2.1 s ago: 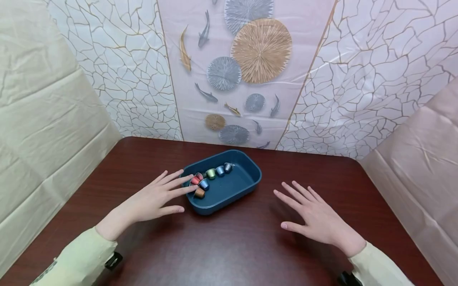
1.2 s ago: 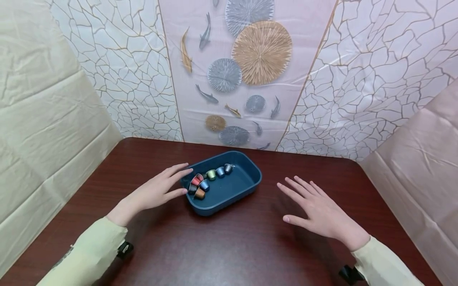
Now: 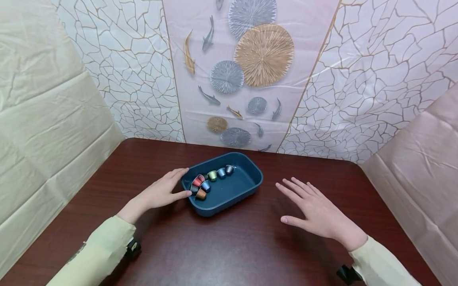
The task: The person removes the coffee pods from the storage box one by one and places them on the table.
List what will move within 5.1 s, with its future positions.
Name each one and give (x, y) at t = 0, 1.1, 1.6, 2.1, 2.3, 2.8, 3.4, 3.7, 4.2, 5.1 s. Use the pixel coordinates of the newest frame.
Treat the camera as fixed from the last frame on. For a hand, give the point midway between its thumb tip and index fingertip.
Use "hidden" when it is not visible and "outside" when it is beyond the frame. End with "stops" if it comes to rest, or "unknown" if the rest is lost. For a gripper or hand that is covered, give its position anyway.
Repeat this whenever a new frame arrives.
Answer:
dark teal storage box: (223, 185) (221, 189) (221, 189) (221, 190) (221, 190) (221, 190) (221, 190) (221, 190) (220, 190) (219, 197)
left hand: (195, 180) (191, 190) (192, 190) (187, 190) (186, 196) (193, 203) (200, 207) (199, 205) (195, 204) (183, 202)
right hand: (282, 200) (278, 200) (278, 199) (278, 198) (278, 195) (269, 189) (264, 188) (263, 190) stops

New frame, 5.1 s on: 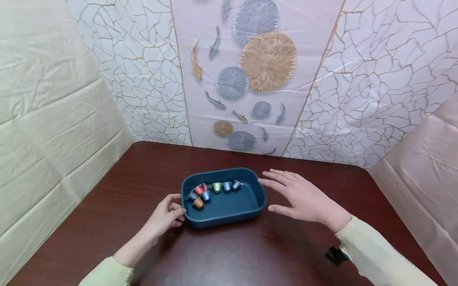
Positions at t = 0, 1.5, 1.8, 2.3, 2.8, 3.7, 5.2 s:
dark teal storage box: (223, 198) (215, 207) stops
left hand: (189, 202) (180, 210) (179, 209) (183, 209) (183, 207) stops

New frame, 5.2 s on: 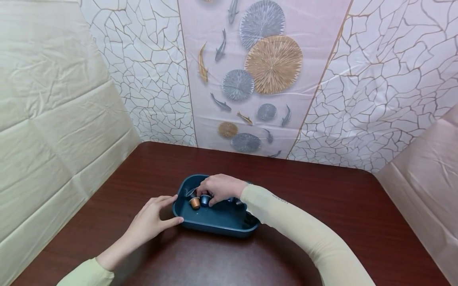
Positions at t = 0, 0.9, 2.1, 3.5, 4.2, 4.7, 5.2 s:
blue coffee pod: (205, 200) (205, 200) (207, 191) (229, 188) (232, 190) (238, 192) (246, 194)
right hand: (207, 201) (207, 202) (210, 192) (229, 192) (234, 192) (239, 195) (247, 195)

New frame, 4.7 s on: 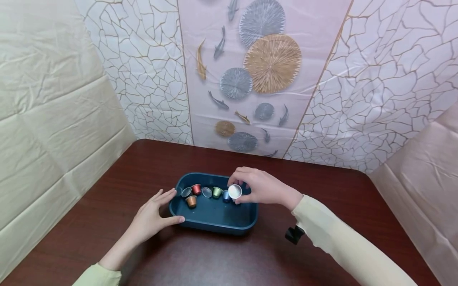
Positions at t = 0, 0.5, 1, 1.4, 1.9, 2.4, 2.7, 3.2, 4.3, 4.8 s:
blue coffee pod: (235, 191) (244, 193) (258, 194) (268, 194) (271, 195) (271, 196) stops
right hand: (236, 194) (245, 195) (260, 195) (270, 194) (273, 195) (273, 195) (273, 196) (271, 197) (274, 185) (272, 178)

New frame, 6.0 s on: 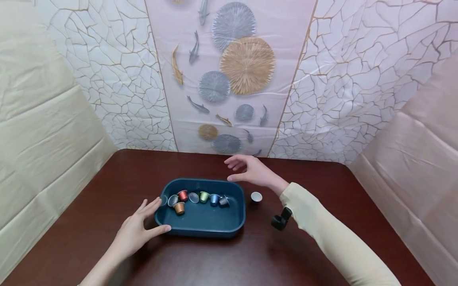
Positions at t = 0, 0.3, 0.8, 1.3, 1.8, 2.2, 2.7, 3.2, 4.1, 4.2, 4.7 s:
dark coffee pod: (194, 197) (194, 197) (194, 197) (194, 197) (194, 197) (195, 197) (198, 199) (197, 199) (193, 194) (193, 192) (198, 182)
right hand: (231, 170) (229, 172) (217, 177) (203, 180) (198, 189) (200, 195) (200, 199) (201, 201) (196, 195) (196, 193) (201, 184)

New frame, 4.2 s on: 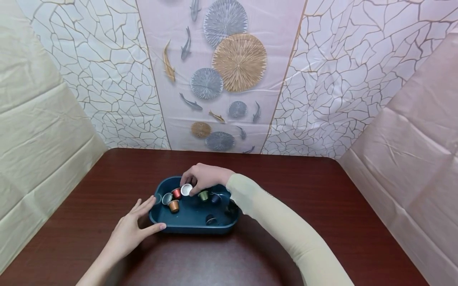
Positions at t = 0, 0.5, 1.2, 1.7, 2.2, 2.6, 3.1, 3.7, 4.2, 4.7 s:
dark coffee pod: (187, 190) (192, 180) (215, 178) (236, 179) (251, 184) (254, 194) (253, 204) stops
right hand: (191, 190) (195, 181) (218, 177) (239, 178) (254, 184) (257, 193) (257, 203) stops

